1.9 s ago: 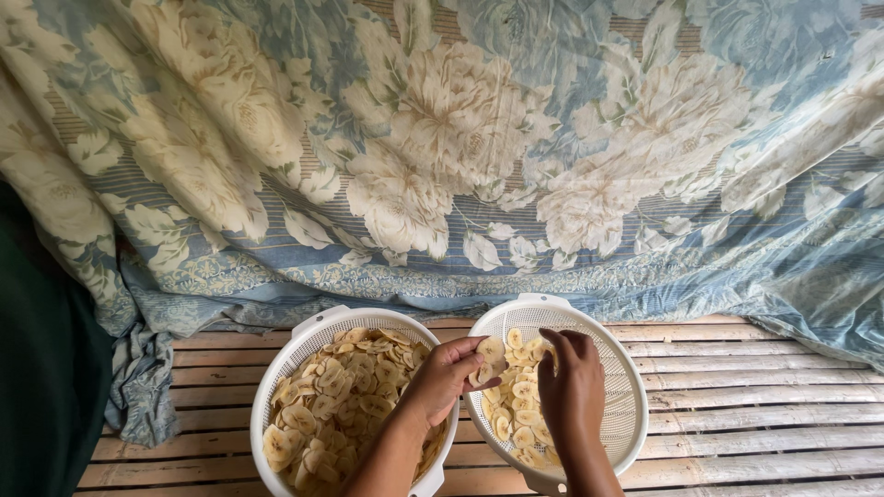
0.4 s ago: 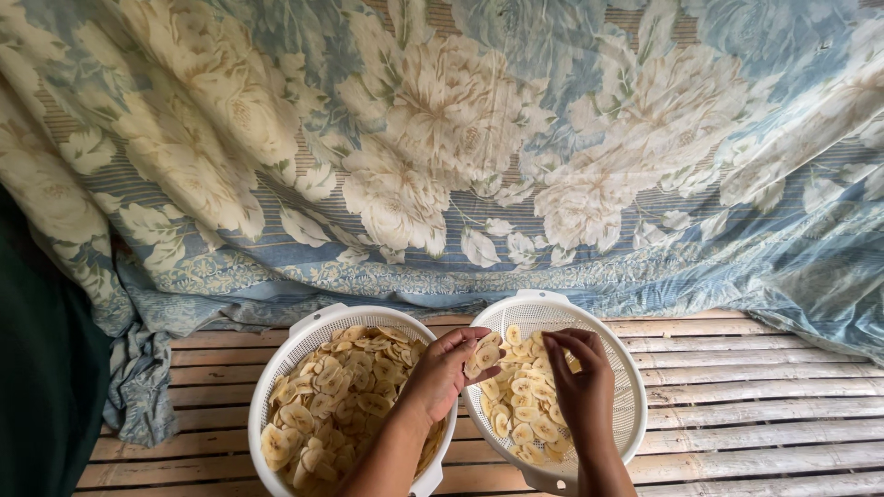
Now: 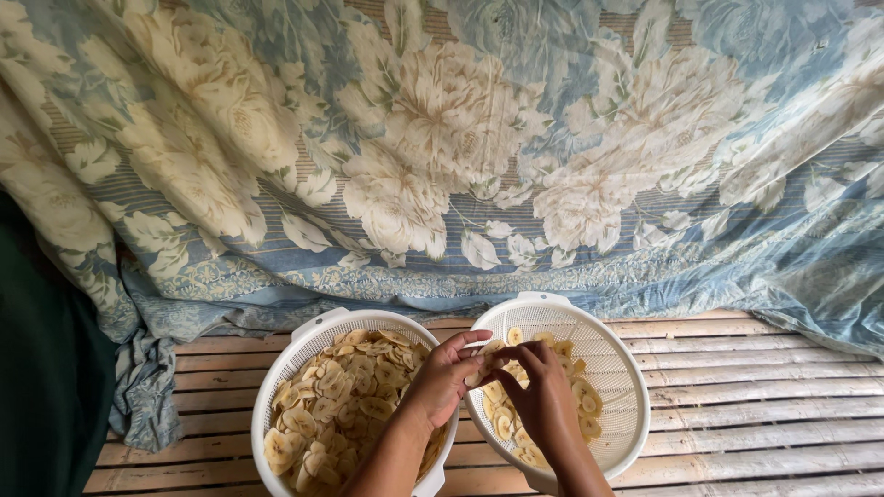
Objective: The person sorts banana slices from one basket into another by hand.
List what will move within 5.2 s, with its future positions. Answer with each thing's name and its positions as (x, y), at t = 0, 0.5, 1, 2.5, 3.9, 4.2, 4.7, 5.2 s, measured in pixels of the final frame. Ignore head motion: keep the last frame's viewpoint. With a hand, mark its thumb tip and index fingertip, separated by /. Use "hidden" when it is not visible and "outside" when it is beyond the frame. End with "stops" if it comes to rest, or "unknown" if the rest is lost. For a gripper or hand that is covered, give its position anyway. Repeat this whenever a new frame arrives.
handful of banana slices: hidden hidden hidden hidden hidden (389, 341) (407, 315) (492, 347)
banana slice: hidden hidden hidden (540, 355) (559, 341) hidden hidden hidden
left hand: (482, 359)/(491, 336) (481, 353)/(485, 334) (483, 353)/(487, 336) (481, 353)/(485, 352) (372, 347)/(387, 319) (378, 348)/(393, 335) (404, 320)/(410, 307) (480, 342)/(496, 340)
right hand: (497, 376)/(500, 356) (543, 365)/(539, 350) (520, 368)/(524, 359) (568, 351)/(555, 352) (560, 353)/(555, 349) (534, 363)/(528, 362) (503, 367)/(497, 356) (505, 364)/(509, 351)

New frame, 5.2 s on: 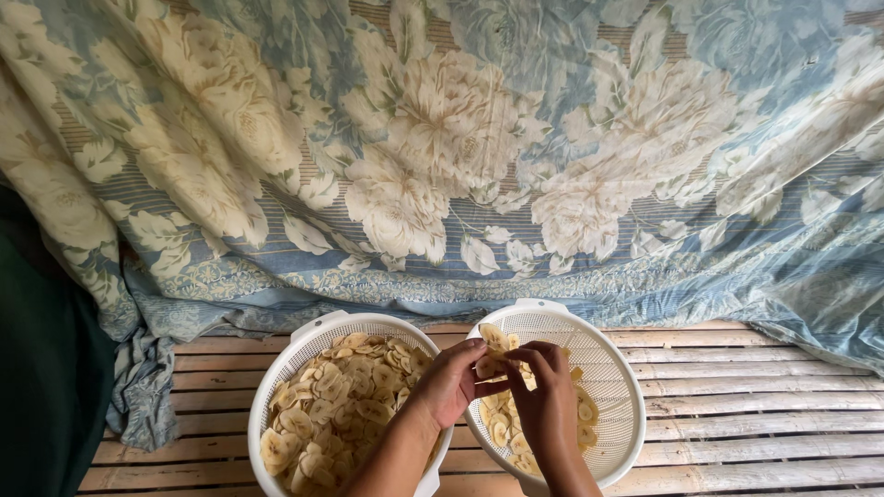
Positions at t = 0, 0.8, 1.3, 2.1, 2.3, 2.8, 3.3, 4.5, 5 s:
handful of banana slices: (493, 349) (489, 344) (498, 351) (500, 351) (500, 354) (502, 349) (506, 357) (517, 375) (505, 370)
left hand: (481, 344)/(497, 343) (479, 344)/(493, 335) (489, 349)/(503, 348) (482, 343)/(501, 346) (486, 349)/(503, 354) (494, 352)/(506, 355) (504, 364)/(511, 357) (509, 370)/(519, 364) (505, 365)/(509, 353)
right hand: (506, 367)/(510, 354) (541, 352)/(532, 343) (511, 373)/(515, 349) (517, 372)/(522, 351) (507, 374)/(505, 348) (524, 360)/(532, 352) (527, 364)/(531, 364) (555, 350)/(547, 341) (525, 376)/(523, 366)

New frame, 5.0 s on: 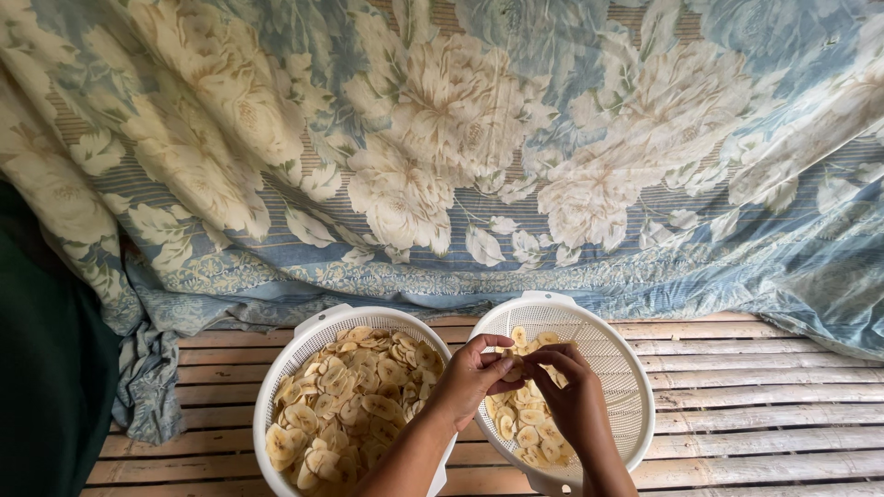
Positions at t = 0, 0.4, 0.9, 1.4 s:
left hand: (510, 359)/(514, 348) (505, 353)/(510, 350) (507, 363)/(518, 357) (417, 314)/(399, 309)
right hand: (531, 371)/(528, 361) (550, 362)/(552, 357) (516, 375)/(519, 361) (577, 347)/(574, 347)

